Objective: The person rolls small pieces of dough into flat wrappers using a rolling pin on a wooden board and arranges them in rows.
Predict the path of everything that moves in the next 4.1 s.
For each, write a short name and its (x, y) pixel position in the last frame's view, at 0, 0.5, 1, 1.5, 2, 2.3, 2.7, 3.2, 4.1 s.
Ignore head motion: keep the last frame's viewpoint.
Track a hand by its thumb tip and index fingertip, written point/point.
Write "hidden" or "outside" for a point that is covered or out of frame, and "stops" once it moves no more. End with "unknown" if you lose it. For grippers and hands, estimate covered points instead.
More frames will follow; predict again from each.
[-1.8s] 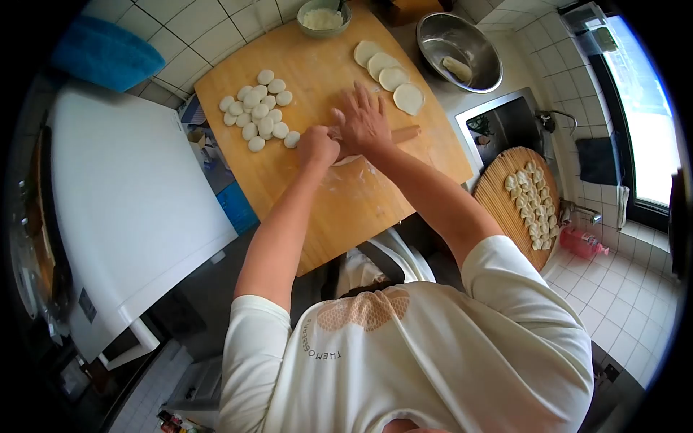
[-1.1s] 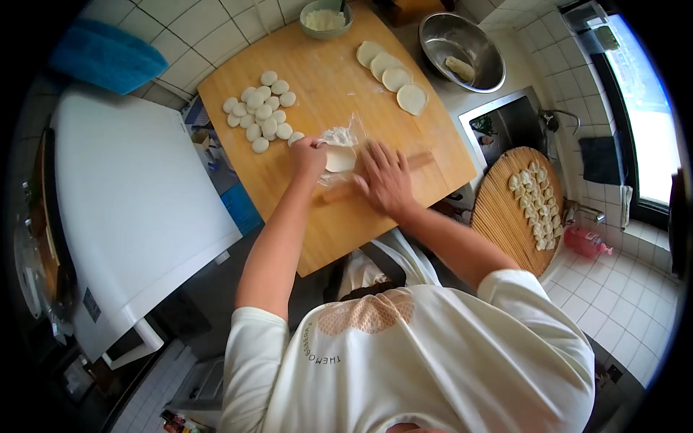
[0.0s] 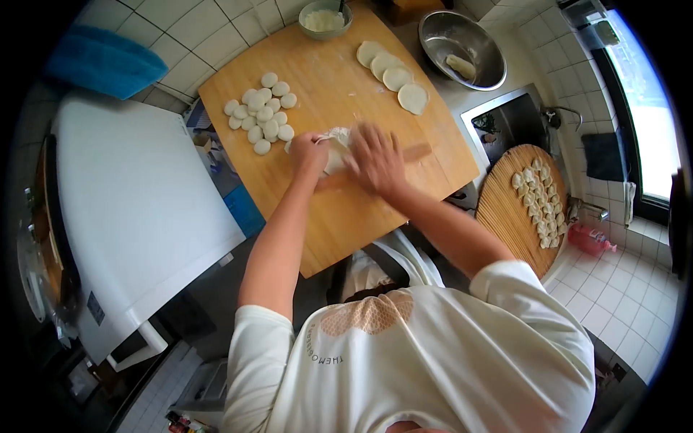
wooden rolling pin: (374, 168) (373, 149) (376, 168) (384, 174) (376, 179) (381, 185) (366, 159) (367, 159) (369, 166)
round dough wrapper: (335, 156) (331, 146) (338, 156) (424, 110) stops
round piece of dough: (286, 132) (286, 132) (286, 132) (286, 132) (285, 132) (306, 149) (331, 158) (334, 151) (338, 162)
left hand: (323, 140)/(323, 140) (323, 138)/(321, 138) (325, 147)/(325, 146) (371, 122)/(370, 114) (290, 136)/(276, 141) (303, 150)/(297, 146) (336, 166)/(330, 167) (334, 159)/(328, 163) (333, 165)/(331, 167)
right hand: (348, 159)/(359, 130) (338, 127)/(352, 100) (347, 164)/(358, 135) (355, 191)/(363, 161) (357, 191)/(362, 167) (368, 199)/(364, 181) (332, 147)/(336, 118) (335, 146)/(342, 117) (344, 160)/(350, 133)

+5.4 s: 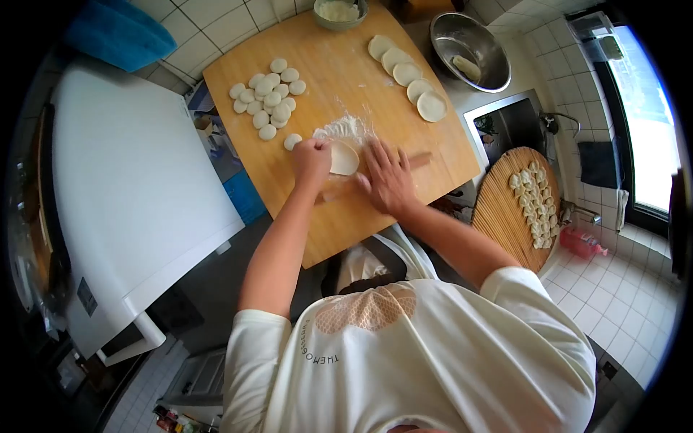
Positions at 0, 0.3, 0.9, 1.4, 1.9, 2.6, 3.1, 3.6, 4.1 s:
wooden rolling pin: (375, 179) (373, 146) (372, 142) (372, 150) (376, 163) (387, 180) (376, 182) (378, 184) (386, 188)
round piece of dough: (342, 159) (346, 155) (345, 151) (341, 156) (335, 151) (442, 129) stops
round piece of dough: (291, 142) (291, 142) (291, 142) (291, 142) (291, 142) (291, 142) (291, 142) (326, 118) (346, 158)
left hand: (327, 144)/(326, 146) (338, 140)/(334, 141) (339, 136)/(335, 137) (332, 146)/(330, 145) (330, 153)/(327, 151) (392, 122)/(390, 116) (298, 164)/(291, 158) (326, 115)/(319, 112) (351, 153)/(349, 150)
right hand: (359, 177)/(367, 146) (344, 120)/(354, 94) (338, 108)/(350, 81) (339, 128)/(349, 99) (343, 150)/(355, 122) (353, 196)/(361, 168) (365, 196)/(356, 179) (371, 197)/(361, 183) (375, 203)/(369, 184)

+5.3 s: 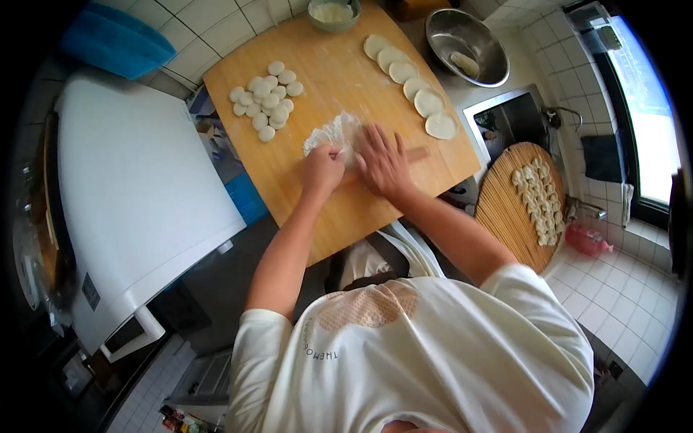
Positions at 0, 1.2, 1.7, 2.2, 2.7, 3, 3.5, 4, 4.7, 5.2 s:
wooden rolling pin: (377, 168) (365, 144) (363, 142) (362, 141) (363, 144) (368, 183) (363, 176) (364, 172) (381, 176) (351, 171)
round piece of dough: (345, 157) (340, 152) (338, 153) (337, 151) (335, 153) (330, 162) (324, 161) (324, 159) (455, 135) (446, 121)
left hand: (340, 152)/(336, 153) (331, 141)/(328, 144) (327, 141)/(325, 143) (327, 140)/(322, 141) (325, 144)/(323, 143) (314, 150)/(313, 153) (310, 146)/(309, 148) (309, 146)/(310, 146) (372, 170)/(362, 155) (330, 200)/(320, 185)
right hand: (356, 158)/(360, 133) (338, 117)/(343, 91) (330, 112)/(340, 89) (328, 112)/(338, 88) (330, 119)/(339, 95) (349, 190)/(358, 161) (342, 177)/(348, 148) (335, 172)/(344, 144) (358, 189)/(352, 174) (416, 142)/(424, 115)

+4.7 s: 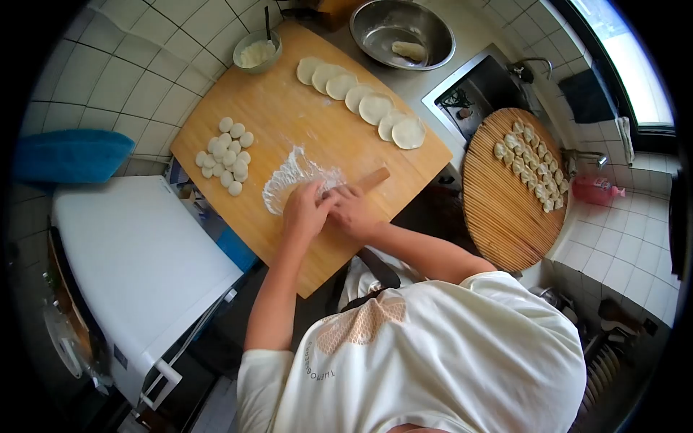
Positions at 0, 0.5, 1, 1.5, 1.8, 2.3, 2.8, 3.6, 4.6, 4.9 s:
wooden rolling pin: (346, 198) (318, 201) (293, 201) (254, 210) (253, 213) (274, 203) (336, 207) (331, 180) (337, 193) (332, 184)
round dough wrapper: (375, 108) (375, 108) (329, 78) (322, 78) stops
round piece of dough: (408, 133) (398, 121) (347, 93) stops
round piece of dough: (226, 179) (226, 179) (226, 179) (226, 179) (226, 179) (226, 179) (227, 180) (308, 183) (312, 191) (308, 184)
round dough wrapper: (360, 99) (360, 99) (317, 74) stops
round dough wrapper: (341, 86) (341, 86) (310, 72) stops
left hand: (333, 196)/(321, 184) (306, 234)/(293, 222) (295, 235)/(280, 231) (269, 244)/(263, 241) (268, 247)/(262, 243) (278, 240)/(264, 236) (234, 183)/(228, 193) (311, 187)/(304, 188) (299, 184)/(296, 189) (306, 190)/(303, 193)
right hand: (329, 217)/(319, 204) (374, 152)/(374, 123) (322, 116)/(320, 90) (309, 163)/(299, 132) (314, 218)/(299, 193) (298, 195)/(281, 173) (339, 211)/(331, 202) (312, 179)/(308, 152) (319, 193)/(316, 167) (303, 173)/(303, 149)

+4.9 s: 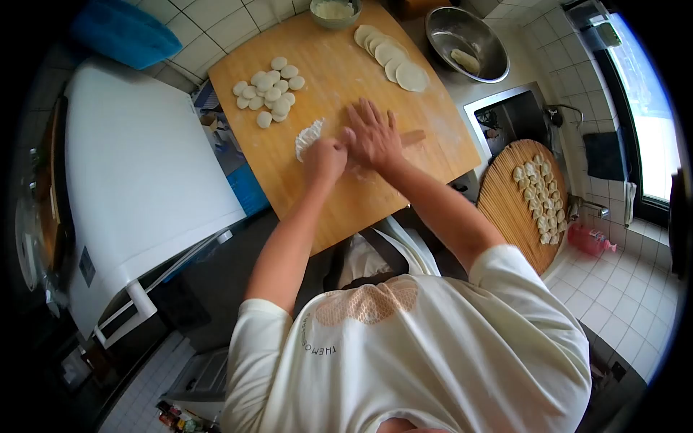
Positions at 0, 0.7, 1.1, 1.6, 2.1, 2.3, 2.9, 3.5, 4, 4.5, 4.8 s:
wooden rolling pin: (371, 149) (373, 169) (368, 143) (367, 141) (367, 144) (368, 164) (370, 173) (372, 179) (376, 176) (372, 175) (370, 177)
round piece of dough: (345, 144) (345, 156) (346, 155) (347, 153) (346, 154) (337, 151) (334, 156) (334, 157) (348, 142) (419, 89) (419, 89)
left hand: (343, 149)/(338, 151) (330, 147)/(331, 150) (335, 139)/(334, 142) (337, 139)/(333, 141) (336, 144)/(333, 141) (326, 146)/(327, 145) (319, 142)/(319, 141) (317, 147)/(317, 146) (343, 134)/(343, 135) (320, 114)/(315, 116) (282, 107)/(266, 110)
right hand: (348, 130)/(353, 109) (356, 167)/(362, 140) (342, 116)/(353, 91) (339, 109)/(349, 86) (339, 116)/(347, 95) (346, 151)/(354, 125) (349, 173)/(357, 144) (349, 182)/(358, 154) (348, 187)/(357, 161) stops

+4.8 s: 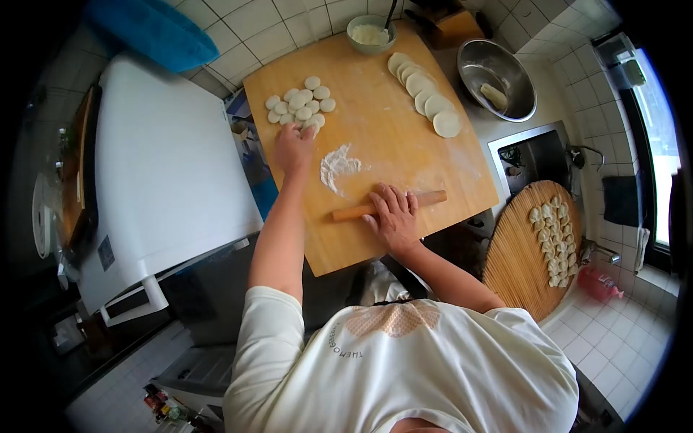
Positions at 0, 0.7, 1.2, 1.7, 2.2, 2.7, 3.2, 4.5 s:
wooden rolling pin: (389, 207) (397, 209) (393, 178) stops
round piece of dough: (309, 126) (363, 178) (367, 172) (367, 173) (366, 171) (368, 175) (364, 178) (361, 168)
left hand: (312, 127)/(296, 128) (362, 175)/(362, 168) (363, 176)/(359, 175) (363, 173)/(358, 175) (358, 170)/(357, 174) (359, 170)/(358, 174) (354, 172)/(354, 175) (359, 180)/(357, 178)
right hand: (366, 217)/(375, 194) (387, 223)/(382, 206) (370, 171)/(374, 145) (374, 170)/(378, 147) (370, 165)/(377, 140) (374, 172)/(382, 146) (372, 177)/(378, 150) (368, 165)/(377, 140)

